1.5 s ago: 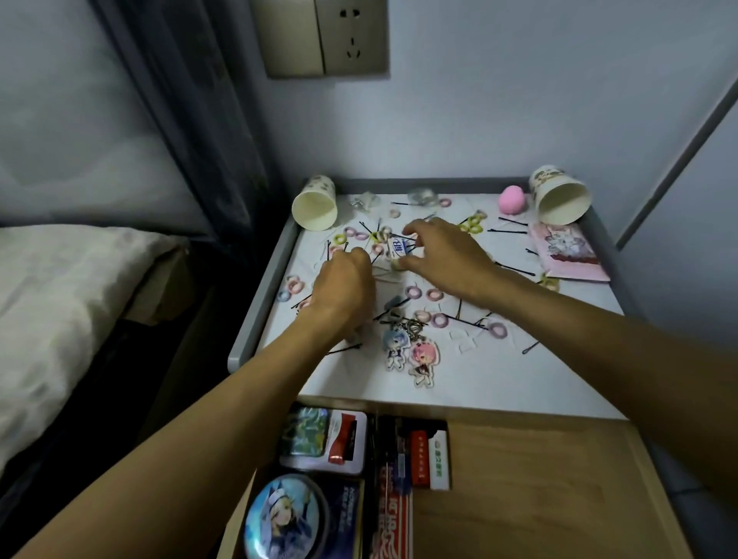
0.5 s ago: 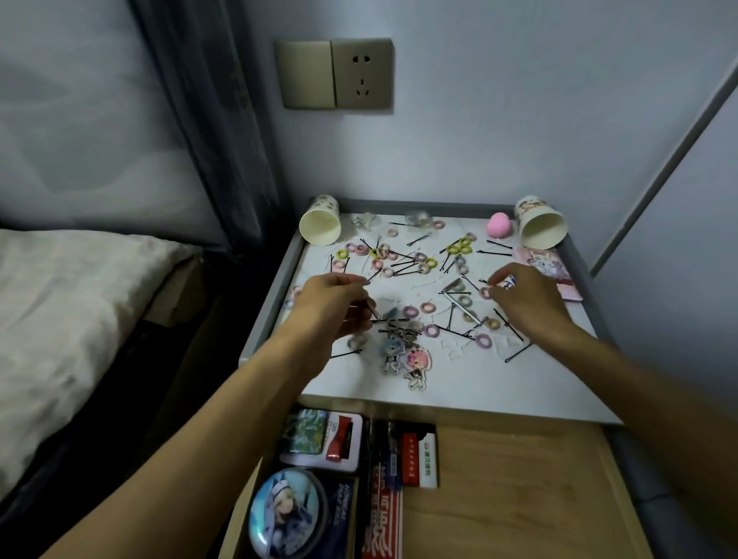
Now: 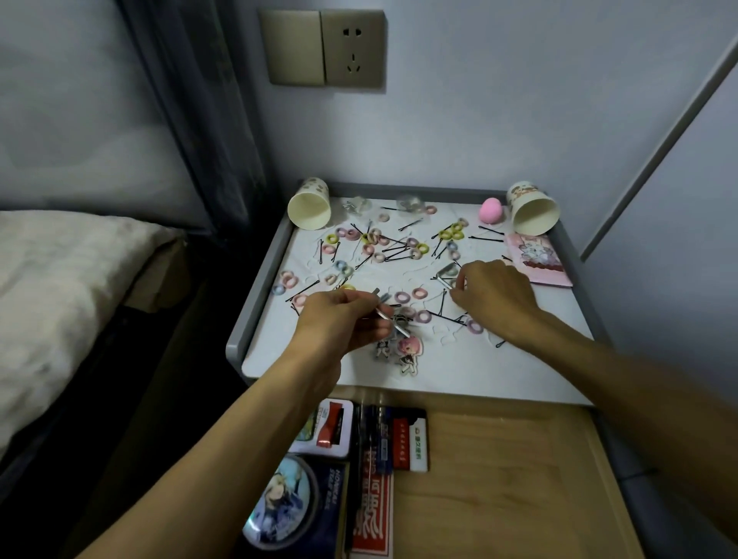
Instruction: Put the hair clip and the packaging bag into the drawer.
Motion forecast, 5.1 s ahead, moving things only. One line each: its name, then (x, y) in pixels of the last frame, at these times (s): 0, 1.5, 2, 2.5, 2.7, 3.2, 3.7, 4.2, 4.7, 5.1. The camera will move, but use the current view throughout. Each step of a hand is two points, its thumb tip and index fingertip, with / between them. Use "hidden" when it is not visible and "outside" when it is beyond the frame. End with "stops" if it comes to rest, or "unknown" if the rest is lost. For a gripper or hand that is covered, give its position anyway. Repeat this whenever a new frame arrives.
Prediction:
white and blue eraser: hidden (465, 373) (462, 378) (464, 389) (452, 408) (472, 495) hidden hidden hidden (452, 429)
silver hex key: (392, 319) (394, 363) (390, 375) (394, 388) (390, 400) (423, 481) (438, 444) (433, 447) stops
silver hex key: (446, 280) (415, 376) (404, 382) (403, 395) (399, 407) (428, 489) (443, 450) (437, 451) (432, 449) (432, 445)
left hand: (371, 303)/(379, 305) (385, 349)/(396, 340) (378, 352)/(390, 365) (380, 373)/(385, 380) (377, 379)/(378, 390) (322, 397)/(306, 408) (305, 417)/(288, 418) (306, 413)/(288, 419) (307, 413)/(286, 423) (309, 412)/(289, 414)
right hand: (458, 285)/(464, 291) (423, 377)/(421, 382) (414, 384)/(415, 389) (417, 396)/(421, 402) (408, 414)/(415, 424) (438, 496)/(439, 511) (439, 454)/(439, 463) (438, 448)/(445, 470) (432, 435)/(433, 447) (440, 428)/(433, 423)

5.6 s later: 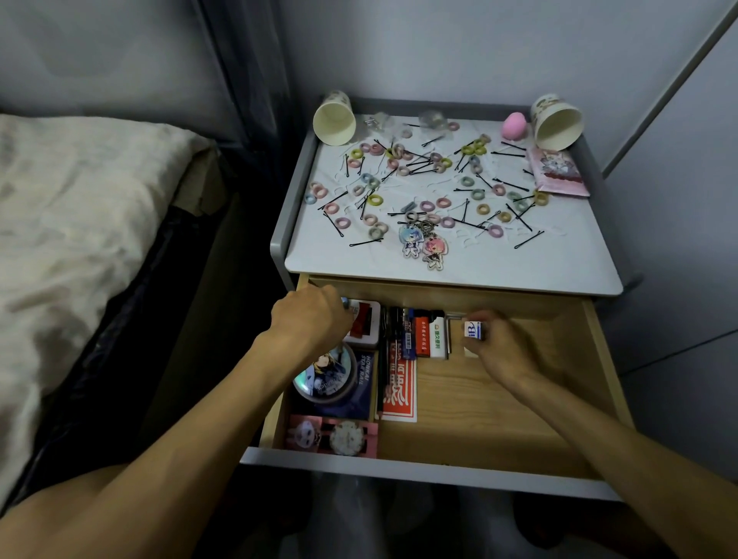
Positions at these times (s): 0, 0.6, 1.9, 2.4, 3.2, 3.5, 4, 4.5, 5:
pink printed packet: (558, 171) (558, 171) (558, 171) (555, 161) (604, 221) (590, 257) (589, 247) (585, 248) (579, 247)
pink makeup sponge: (514, 126) (514, 126) (514, 126) (522, 123) (559, 186) (550, 217) (551, 220) (547, 219) (541, 221)
left hand: (347, 301)/(329, 307) (347, 302)/(330, 305) (487, 147)/(491, 146) (528, 114)/(519, 111) (571, 189)/(574, 172) (571, 240)/(562, 199) (456, 249)/(412, 214) (453, 249)/(404, 212) (454, 248)/(422, 216)
right hand: (464, 342)/(468, 321) (458, 341)/(462, 330) (543, 170)/(544, 176) (538, 176)/(563, 143) (593, 187)/(566, 185) (545, 214)/(528, 217) (557, 211)/(553, 204) (550, 212)/(549, 203) (544, 214)/(545, 206)

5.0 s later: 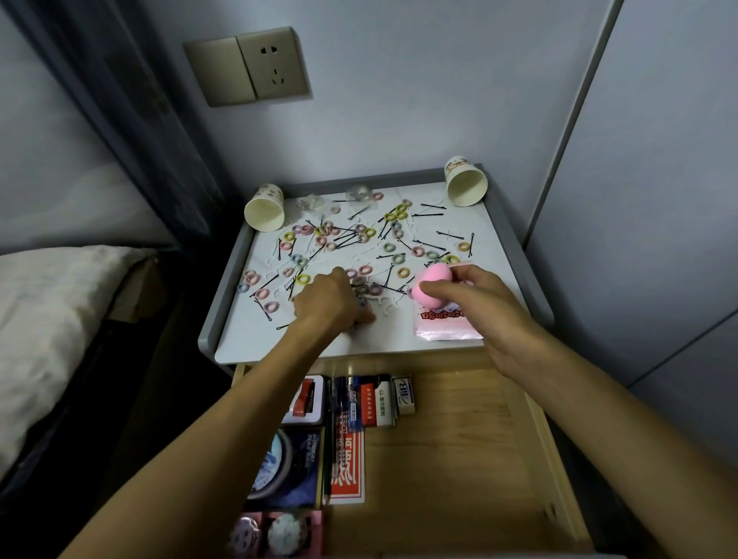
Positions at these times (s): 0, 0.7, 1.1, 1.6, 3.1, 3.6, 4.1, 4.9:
pink printed packet: (445, 317) (453, 339) (467, 415) (459, 411) (465, 410) (471, 409) (473, 417) (473, 417)
pink makeup sponge: (432, 286) (444, 321) (453, 402) hidden hidden hidden (489, 385) (489, 385)
anime charm keychain: (357, 305) (340, 290) (345, 374) (354, 404) (355, 406) (358, 408) (372, 412) (374, 428)
left hand: (374, 316)/(342, 289) (359, 294)/(345, 271) (366, 376)/(362, 357) (371, 410)/(367, 388) (373, 408)/(369, 386) (378, 410)/(374, 388) (366, 395)/(376, 387) (365, 403)/(365, 385)
right hand: (425, 283)/(434, 271) (437, 322)/(435, 303) (450, 403)/(442, 400) (459, 411)/(452, 382) (464, 440)/(468, 390) (498, 423)/(483, 387) (393, 409)/(387, 415) (374, 432)/(378, 431)

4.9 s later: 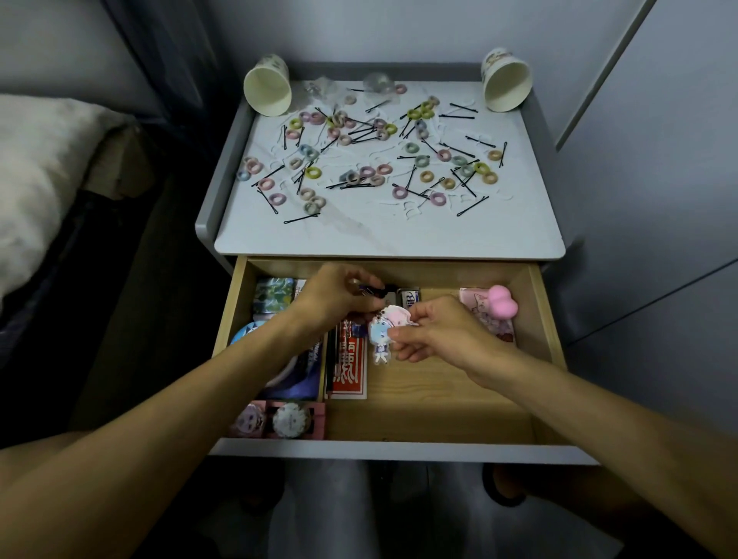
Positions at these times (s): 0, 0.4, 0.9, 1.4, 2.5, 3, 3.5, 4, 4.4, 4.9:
anime charm keychain: (389, 328) (375, 351) (381, 351) (380, 361) (382, 353) stops
small clear plastic bag: (323, 88) (323, 88) (323, 88) (323, 88) (323, 88) (323, 88) (323, 88) (336, 78) (348, 70) (365, 58)
small clear plastic bag: (378, 83) (378, 83) (378, 83) (378, 83) (378, 83) (378, 83) (378, 83) (375, 78) (388, 60) (421, 59)
left hand: (379, 306)/(379, 289) (364, 336)/(374, 321) (361, 328)/(374, 316) (368, 328)/(381, 323) (375, 330)/(377, 321) (367, 248)/(367, 251) (335, 131)/(333, 124) (341, 88)/(321, 75) (340, 89)/(326, 62) (359, 58)/(348, 25)
right hand: (388, 333)/(391, 333) (376, 357)/(381, 359) (391, 358)/(389, 360) (387, 372)/(380, 368) (405, 356)/(406, 351) (410, 290)/(403, 287) (398, 95)/(399, 101) (374, 85)/(387, 78) (387, 57)/(398, 61) (411, 79)/(432, 39)

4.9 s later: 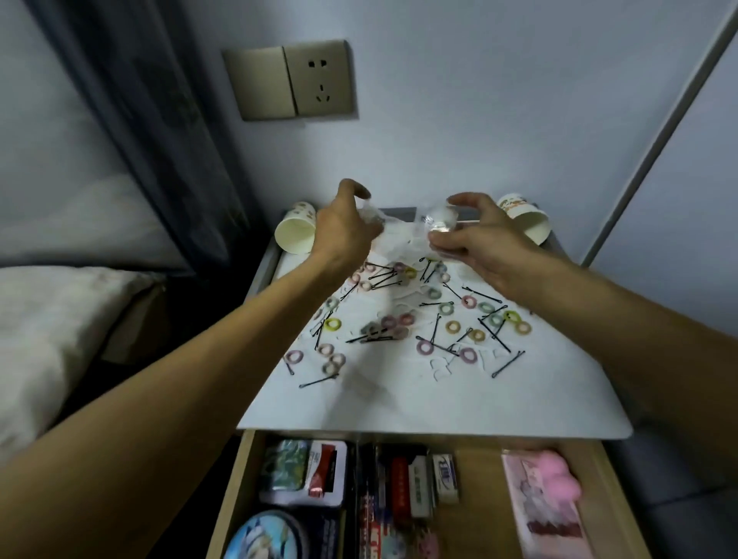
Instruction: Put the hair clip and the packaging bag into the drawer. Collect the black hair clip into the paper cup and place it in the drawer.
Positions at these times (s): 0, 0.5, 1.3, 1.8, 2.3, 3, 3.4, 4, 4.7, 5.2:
small clear plastic bag: (383, 225) (403, 495) (414, 523) (415, 515) (469, 505) (483, 489) stops
small clear plastic bag: (438, 224) (497, 489) (482, 479) (481, 483) (478, 468) stops
printed paper cup: (528, 222) (528, 222) (528, 222) (528, 222) (528, 222) (528, 222) (528, 222) (523, 229) (546, 241) (529, 242)
left hand: (378, 226)/(367, 199) (396, 474)/(398, 420) (410, 525)/(407, 486) (404, 515)/(414, 478) (413, 504)/(404, 470) (426, 482)/(425, 477) (451, 294)/(444, 275) (503, 232)/(510, 196) (534, 269)/(534, 216) (543, 297)/(523, 194)
right hand: (430, 245)/(448, 207) (494, 504)/(486, 491) (493, 497)/(478, 466) (491, 487)/(466, 461) (467, 492)/(463, 486) (506, 499)/(486, 481) (561, 266)/(553, 248) (555, 214)/(539, 200) (572, 233)/(570, 202) (549, 229)/(545, 217)

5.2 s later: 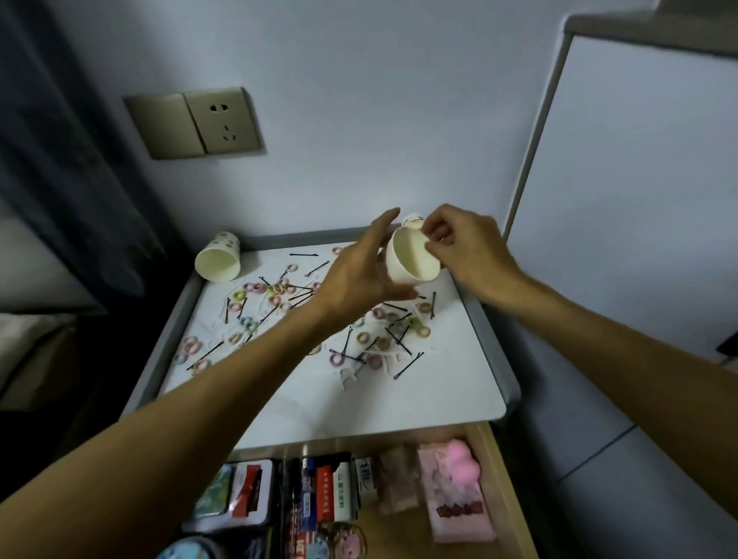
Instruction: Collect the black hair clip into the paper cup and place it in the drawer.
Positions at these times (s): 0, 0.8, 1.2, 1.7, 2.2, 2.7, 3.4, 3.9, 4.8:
printed paper cup: (411, 257) (275, 363) (266, 350) (268, 348) (266, 345) (264, 347) (265, 346) (244, 335) (245, 328)
black bobby pins: (432, 304) (434, 297) (406, 287) (406, 291) (384, 293) (391, 284) (276, 343) (251, 341) (254, 333)
left hand: (417, 303)/(396, 217) (299, 366)/(264, 315) (288, 351)/(253, 307) (290, 348)/(253, 305) (288, 347)/(250, 306) (286, 348)/(249, 306) (286, 372)/(248, 305) (274, 359)/(232, 296) (272, 347)/(233, 293)
right hand: (422, 245)/(417, 235) (446, 291)/(448, 295) (412, 288)/(411, 286) (419, 293)/(421, 292) (387, 300)/(390, 295) (393, 289)/(403, 291) (277, 338)/(268, 336) (298, 306)/(295, 311) (392, 271)/(393, 259)

